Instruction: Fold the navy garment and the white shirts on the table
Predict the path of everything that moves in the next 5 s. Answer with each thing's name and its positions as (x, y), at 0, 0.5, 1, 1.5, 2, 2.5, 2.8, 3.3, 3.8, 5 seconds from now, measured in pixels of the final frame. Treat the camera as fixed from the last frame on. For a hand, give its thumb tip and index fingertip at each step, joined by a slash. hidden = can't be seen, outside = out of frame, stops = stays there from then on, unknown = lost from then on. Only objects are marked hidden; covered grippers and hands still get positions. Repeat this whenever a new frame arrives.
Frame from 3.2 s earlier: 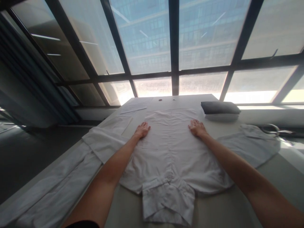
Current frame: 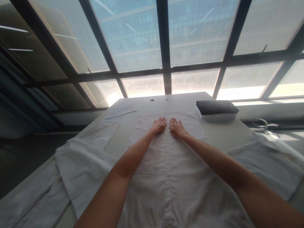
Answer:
left hand: (165, 123)/(166, 119) (166, 123)/(167, 118) (166, 119)/(165, 116) (150, 121)/(148, 117) (165, 127)/(166, 122) (165, 127)/(166, 122) (165, 127)/(167, 123) (164, 124)/(165, 124) (142, 133)/(140, 128) (161, 142)/(162, 134)
right hand: (170, 126)/(169, 120) (184, 116)/(186, 113) (170, 123)/(170, 119) (171, 124)/(170, 119) (173, 123)/(174, 118) (174, 120)/(175, 116) (167, 130)/(167, 125) (183, 126)/(183, 121) (183, 127)/(182, 121) (185, 134)/(184, 128)

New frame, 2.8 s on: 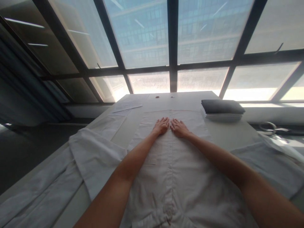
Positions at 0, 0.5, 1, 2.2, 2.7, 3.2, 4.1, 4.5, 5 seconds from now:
white long-sleeved shirt: (171, 158) (171, 158) (171, 158) (171, 158) (171, 157) (171, 160) (172, 166) (172, 167) (172, 164)
left hand: (169, 124)/(170, 119) (168, 121)/(169, 121) (146, 127)/(145, 122) (164, 137)/(166, 130) (165, 137)/(166, 130) (165, 137)/(166, 130) (191, 149)/(190, 143) (191, 160)/(190, 146) (167, 140)/(164, 142)
right hand: (170, 126)/(170, 121) (186, 123)/(187, 118) (186, 124)/(186, 119) (188, 131)/(188, 125) (248, 134)/(247, 137) unknown

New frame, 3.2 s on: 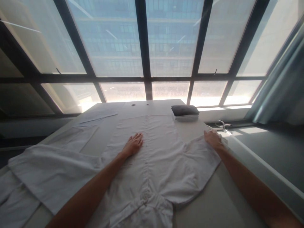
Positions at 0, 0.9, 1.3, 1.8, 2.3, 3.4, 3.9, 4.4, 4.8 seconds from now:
left hand: (142, 141)/(143, 135) (161, 144)/(163, 142) (162, 153)/(163, 143) (142, 141)/(140, 144) (130, 136)/(127, 133) (120, 134)/(118, 130) (191, 186)/(195, 176) (192, 184)/(189, 182) (183, 169)/(184, 154)

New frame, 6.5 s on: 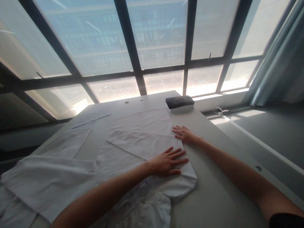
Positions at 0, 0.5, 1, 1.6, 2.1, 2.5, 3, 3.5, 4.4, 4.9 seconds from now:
left hand: (181, 175)/(188, 161) (188, 172)/(188, 152) (191, 178)/(195, 158) (191, 185)/(203, 173) (194, 199)/(205, 186) (194, 197)/(197, 187) (194, 203)/(199, 185) (196, 204)/(199, 184) (197, 215)/(210, 188) (196, 214)/(210, 190)
right hand: (175, 136)/(171, 131) (176, 135)/(171, 131) (173, 138)/(168, 132) (181, 129)/(179, 126) (174, 134)/(169, 130) (173, 141)/(168, 134) (173, 140)/(168, 134) (173, 140)/(169, 134) (181, 129)/(177, 124) (167, 148)/(163, 139)

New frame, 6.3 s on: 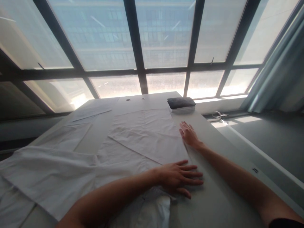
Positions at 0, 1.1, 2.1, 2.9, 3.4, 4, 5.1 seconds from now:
white long-sleeved shirt: (145, 155) (145, 155) (145, 155) (145, 155) (145, 155) (145, 155) (137, 160)
left hand: (192, 199)/(205, 186) (191, 199)/(204, 189) (148, 144)/(150, 134) (131, 135)/(133, 129) (131, 135)/(133, 129) (125, 132)/(121, 129) (17, 162)/outside
right hand: (180, 130)/(178, 124) (143, 153)/(138, 144) (155, 134)/(150, 129) (157, 134)/(153, 129) (146, 147)/(143, 140) (147, 147)/(143, 140) (150, 148)/(146, 141)

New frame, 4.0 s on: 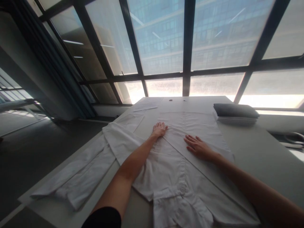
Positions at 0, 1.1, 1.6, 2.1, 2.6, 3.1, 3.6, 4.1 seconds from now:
white long-sleeved shirt: (183, 156) (178, 155) (174, 158) (181, 156) stops
left hand: (167, 127)/(164, 124) (112, 128)/(105, 127) (144, 119)/(144, 109) (186, 158)/(193, 152) (196, 171)/(199, 162) (195, 175)/(200, 165) (153, 135)/(155, 132) (152, 145)/(157, 139)
right hand: (187, 147)/(183, 139) (188, 148)/(184, 140) (188, 147)/(184, 139) (190, 135)/(187, 134) (189, 138)/(189, 134) (195, 142)/(199, 146) (209, 121)/(211, 126) (214, 121)/(214, 123)

